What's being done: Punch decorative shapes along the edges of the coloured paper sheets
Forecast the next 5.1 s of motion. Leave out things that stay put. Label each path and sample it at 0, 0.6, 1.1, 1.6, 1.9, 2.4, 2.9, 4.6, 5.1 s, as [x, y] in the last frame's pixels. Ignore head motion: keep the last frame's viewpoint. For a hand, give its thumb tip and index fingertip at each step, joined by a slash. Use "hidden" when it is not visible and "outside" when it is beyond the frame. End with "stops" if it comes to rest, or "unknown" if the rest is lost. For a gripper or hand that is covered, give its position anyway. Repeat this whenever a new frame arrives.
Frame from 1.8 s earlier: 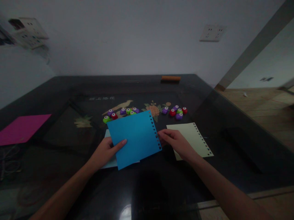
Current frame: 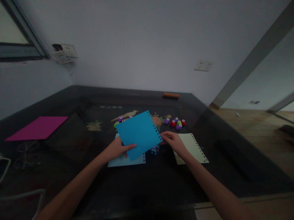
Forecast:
bright blue paper sheet: [139, 134] [121, 120] [127, 123] [137, 129] [136, 131] [135, 131] [135, 131] [135, 138] [135, 138]
purple craft punch: hidden hidden [152, 126] [163, 136] stops
left hand: [136, 145]/[133, 141] [125, 130]/[123, 130] [130, 135]/[126, 138] [138, 143]/[133, 146] [139, 144]/[132, 153] [138, 144]/[133, 156] [139, 145]/[131, 154] [129, 154]/[133, 154] [129, 155]/[135, 156]

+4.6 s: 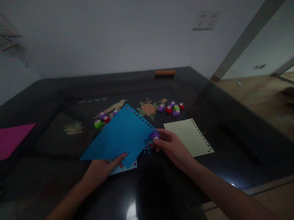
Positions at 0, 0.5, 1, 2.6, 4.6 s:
left hand: [115, 161]/[122, 158] [115, 162]/[125, 159] [120, 160]/[125, 160] [119, 161]/[124, 162] unknown

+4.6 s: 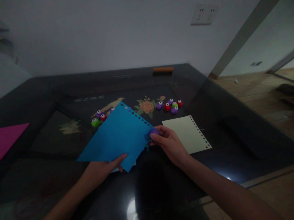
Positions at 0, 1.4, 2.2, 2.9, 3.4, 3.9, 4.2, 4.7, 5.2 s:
bright blue paper sheet: hidden [117, 135] [114, 134] [109, 132] [109, 132] [109, 131] [109, 131] [110, 125] [105, 121]
purple craft punch: [153, 133] [155, 132] [151, 133] [157, 130] [153, 134] [149, 139] [150, 136] [151, 135] [159, 132]
right hand: [150, 136]/[151, 132] [151, 135]/[152, 132] [148, 136]/[148, 128] [160, 122]/[148, 130] [156, 126]/[146, 134] [150, 134]/[143, 140] [152, 130]/[144, 136] [151, 130]/[146, 131] [153, 137]/[151, 125]

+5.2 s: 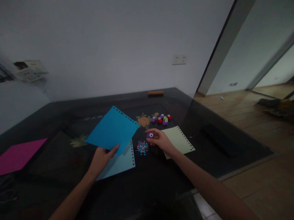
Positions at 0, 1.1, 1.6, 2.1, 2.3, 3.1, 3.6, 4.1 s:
bright blue paper sheet: [113, 130] [120, 134] [121, 135] [121, 135] [124, 135] [137, 141] [143, 138] [176, 133]
purple craft punch: [151, 135] [173, 121] stops
left hand: [119, 146]/[113, 153] [123, 147]/[119, 148] [125, 149]/[120, 153] [124, 149]/[118, 156] [125, 149]/[118, 158] [127, 151]/[127, 154] [130, 144]/[127, 135] [159, 146]/[163, 139]
right hand: [147, 140]/[146, 132] [172, 122]/[172, 119] [171, 121]/[168, 116] [172, 121]/[169, 116] [173, 120]/[171, 116] [150, 134]/[151, 133] [155, 131]/[157, 129] [185, 129]/[184, 126]

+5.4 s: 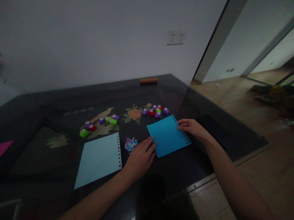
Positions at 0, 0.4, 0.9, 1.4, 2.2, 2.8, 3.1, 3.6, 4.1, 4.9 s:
pale blue paper sheet: [100, 158] [100, 158] [100, 158] [100, 158] [100, 158] [100, 158] [100, 158] [100, 158] [95, 159] [91, 161]
left hand: [152, 154]/[157, 144] [153, 154]/[157, 144] [152, 154]/[157, 143] [153, 154]/[158, 145] [153, 154]/[158, 143] [103, 140]/[108, 134] [84, 143]/[89, 139] [99, 153]/[96, 137] [100, 154]/[98, 138] [94, 149]/[90, 133]
right hand: [177, 128]/[176, 125] [177, 128]/[176, 125] [179, 125]/[180, 123] [178, 127]/[178, 126] [178, 126]/[179, 126] [174, 121]/[175, 123] [141, 130]/[140, 131] [113, 145]/[113, 132] [113, 146]/[112, 134] [111, 140]/[116, 139]

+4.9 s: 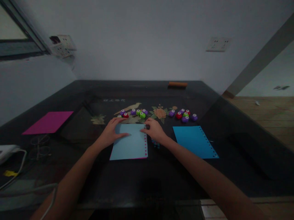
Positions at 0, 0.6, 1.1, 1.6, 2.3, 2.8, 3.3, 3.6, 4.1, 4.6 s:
pale blue paper sheet: [130, 141] [136, 124] [138, 123] [146, 128] [149, 131] [152, 134] [156, 131] [162, 122] [166, 119] [170, 118]
left hand: [128, 133]/[126, 119] [128, 128]/[127, 132] [129, 129]/[128, 134] [137, 134]/[134, 141] [139, 137]/[135, 146] [141, 140]/[136, 149] [139, 136]/[137, 148] [123, 122]/[126, 124] [120, 110]/[119, 109] [125, 111]/[123, 112]
right hand: [141, 130]/[145, 130] [148, 117]/[152, 119] [155, 118]/[156, 122] [169, 126]/[167, 129] [166, 132]/[167, 136] [164, 138]/[162, 137] [165, 136]/[165, 137] [170, 128]/[170, 129] [173, 125]/[171, 125] [175, 123]/[174, 124]

